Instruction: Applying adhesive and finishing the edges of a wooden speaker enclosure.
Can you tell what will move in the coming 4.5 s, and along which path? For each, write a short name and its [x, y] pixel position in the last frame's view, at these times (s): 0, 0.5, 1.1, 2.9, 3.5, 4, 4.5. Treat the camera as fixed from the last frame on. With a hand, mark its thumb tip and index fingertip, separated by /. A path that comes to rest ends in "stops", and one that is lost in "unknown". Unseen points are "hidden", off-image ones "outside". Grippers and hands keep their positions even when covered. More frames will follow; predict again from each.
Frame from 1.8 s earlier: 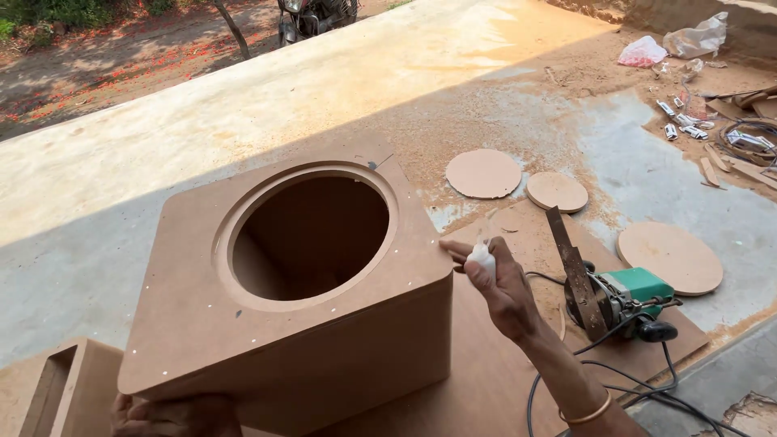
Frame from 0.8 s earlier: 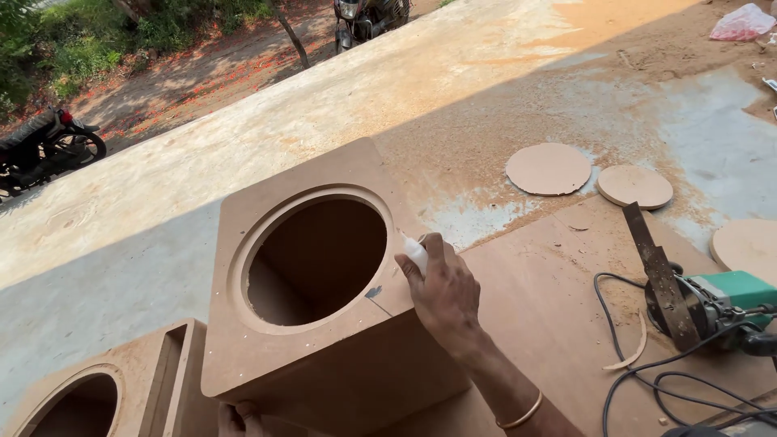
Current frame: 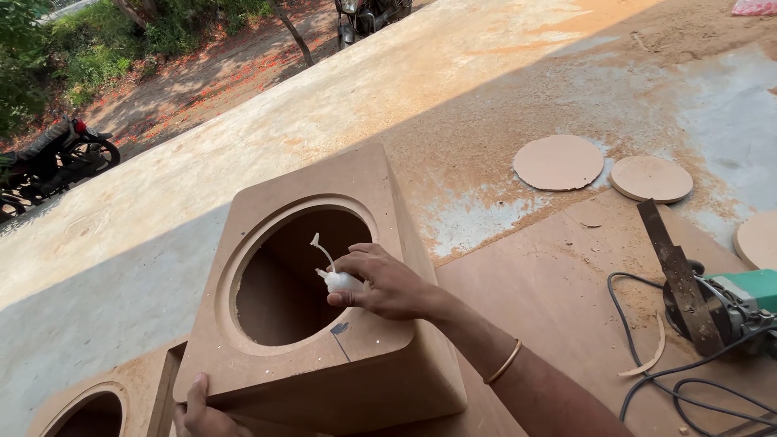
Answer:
MDF speaker box with round cutout: [322, 297] [348, 290] [429, 264] [359, 300] stops
small white glue bottle: [342, 283] [420, 257] [483, 193] outside [426, 326] hidden hidden
green router with metal guide arm: [726, 308] [726, 308] [726, 308] [726, 308] [725, 279] outside [728, 247]
left hand: [201, 376]/[196, 369] [242, 413]/[228, 397] [317, 385]/[318, 389] outside/[519, 413] [433, 333]/[415, 322] unknown
right hand: [329, 306]/[331, 285] [408, 277]/[400, 248] [481, 200]/[482, 193] outside/[553, 405] [673, 293]/[702, 286] [709, 223]/[733, 218] [678, 311]/[685, 308]

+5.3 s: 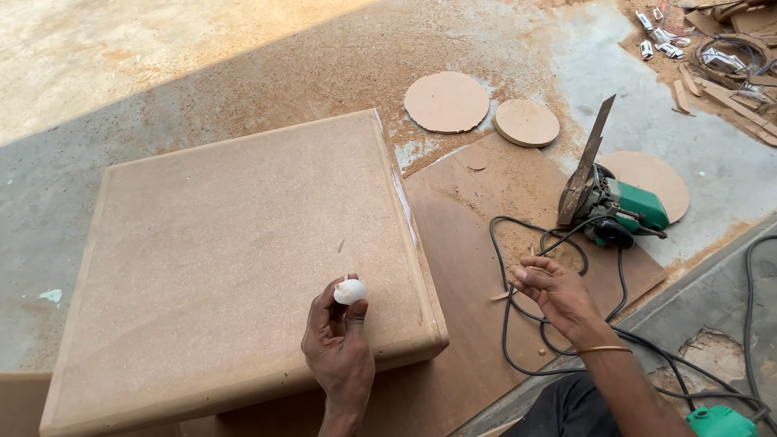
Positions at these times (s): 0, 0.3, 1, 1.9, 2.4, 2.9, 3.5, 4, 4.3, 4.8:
small white glue bottle: [350, 291] [348, 293] [361, 288] [356, 295] [356, 292] [337, 298] [329, 299] stops
left hand: [364, 303]/[351, 283] [362, 304]/[348, 281] [373, 301]/[359, 279] [369, 308]/[354, 285] [369, 306]/[353, 283] [349, 311]/[334, 288] stops
right hand: [521, 269]/[522, 262] [441, 238]/[439, 232] [446, 277]/[445, 266] [433, 246]/[430, 237] [441, 248]/[431, 237] [453, 235]/[398, 225] [460, 283]/[407, 294] [467, 312]/[419, 330] [474, 329]/[429, 353] [473, 390]/[462, 381]

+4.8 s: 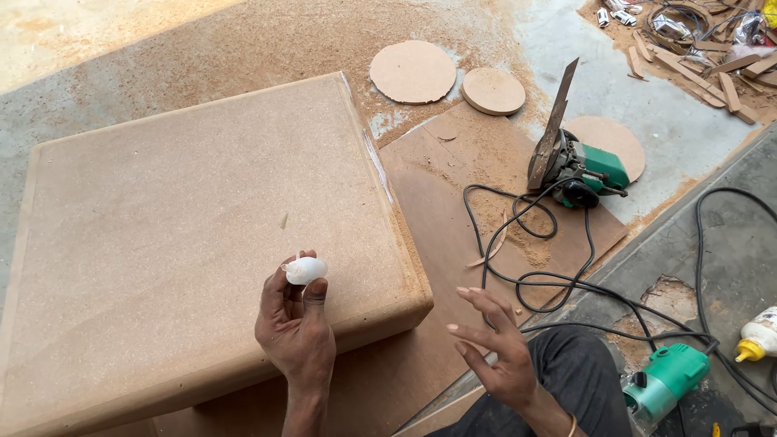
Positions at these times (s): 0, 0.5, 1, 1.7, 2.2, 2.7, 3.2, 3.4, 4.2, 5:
small white glue bottle: [306, 269] [360, 316] [304, 285] [300, 275] [301, 277] [298, 275] [301, 276] [301, 277] [492, 343] [575, 338]
left hand: [323, 283]/[305, 262] [373, 316]/[359, 295] [319, 287]/[298, 273] [317, 284]/[296, 265] [317, 288]/[298, 268] [315, 287]/[296, 268] [317, 287]/[297, 268] [316, 288]/[297, 268] [485, 353]/[479, 325] [445, 326]/[403, 277]
right hand: [457, 344]/[446, 336] [554, 241]/[558, 228] [534, 255]/[533, 256] [438, 280]/[431, 271] [441, 295]/[437, 285] [450, 333]/[451, 299] [456, 328]/[417, 292] [452, 330]/[418, 294] [514, 362]/[503, 319] [583, 352]/[577, 325]

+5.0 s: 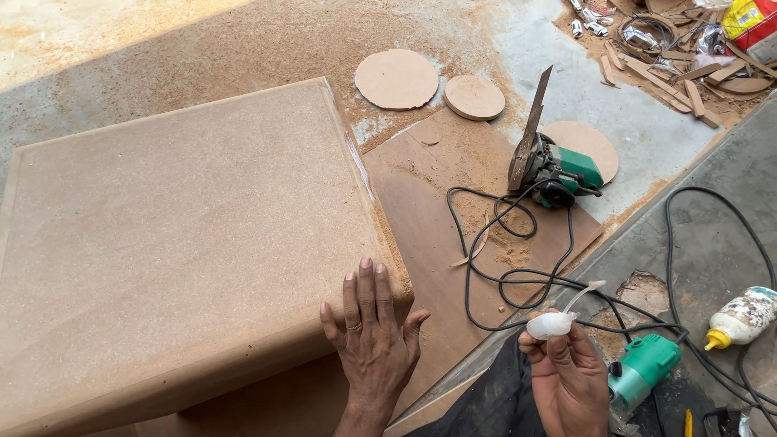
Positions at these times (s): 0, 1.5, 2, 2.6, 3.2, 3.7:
small white glue bottle: [550, 325] [546, 330] [469, 294] [443, 272] [434, 273] [485, 295]
left hand: [427, 317]/[387, 272] [403, 300]/[351, 271] [449, 345]/[428, 321] [462, 379]/[448, 286] [448, 385]/[443, 287] [477, 363]/[461, 298]
right hand: [558, 338]/[552, 313] [556, 342]/[551, 318] [474, 307]/[473, 280] [458, 279]/[447, 257] [446, 284]/[436, 258] [482, 313]/[491, 288]

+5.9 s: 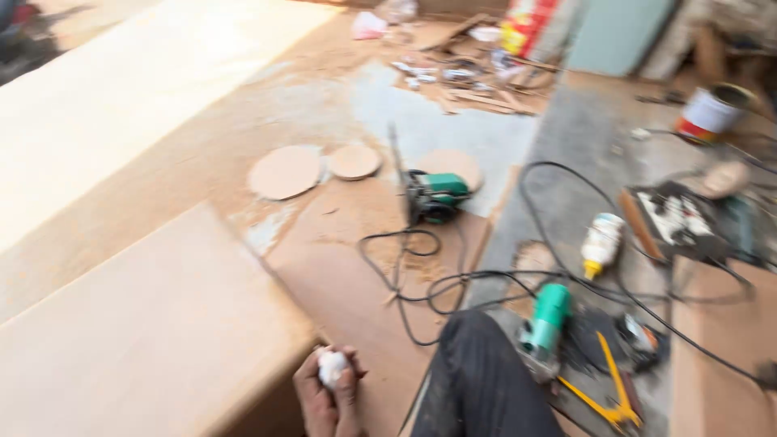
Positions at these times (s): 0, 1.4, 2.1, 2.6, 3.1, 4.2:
small white glue bottle: [331, 367] [209, 404] [222, 399] [222, 399] [233, 400] [224, 399]
chisel with red and black handle: hidden hidden [293, 389] [322, 378] [314, 393] [305, 393]
left hand: [342, 371]/[331, 351] [213, 403]/[231, 377] [225, 399]/[244, 369] [219, 403]/[243, 374] [244, 394]/[237, 369] [225, 399]/[243, 376]

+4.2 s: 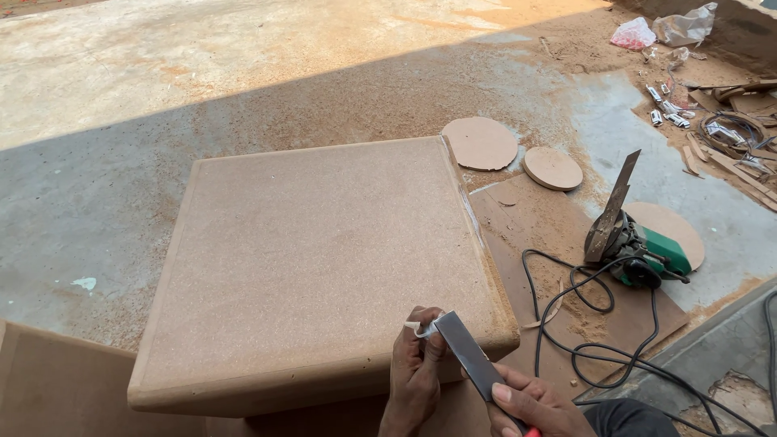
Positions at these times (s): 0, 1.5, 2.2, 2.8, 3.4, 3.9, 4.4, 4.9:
small white glue bottle: [432, 328] hidden [439, 332] [437, 338] [436, 338] [470, 380] [519, 403] [560, 414]
chisel with red and black handle: [476, 364] [460, 360] [501, 351] [470, 373] [582, 345] hidden hidden hidden
left hand: [438, 329]/[451, 318] [451, 331]/[446, 309] [461, 328]/[452, 318] [470, 335]/[455, 320] [458, 335]/[448, 328] [499, 386]/[485, 358] [535, 410]/[526, 389] outside/[583, 408]
right hand: [502, 388]/[475, 369] [477, 384]/[459, 365] [519, 377]/[501, 351] [485, 400]/[467, 386] [580, 368]/[568, 341] unknown

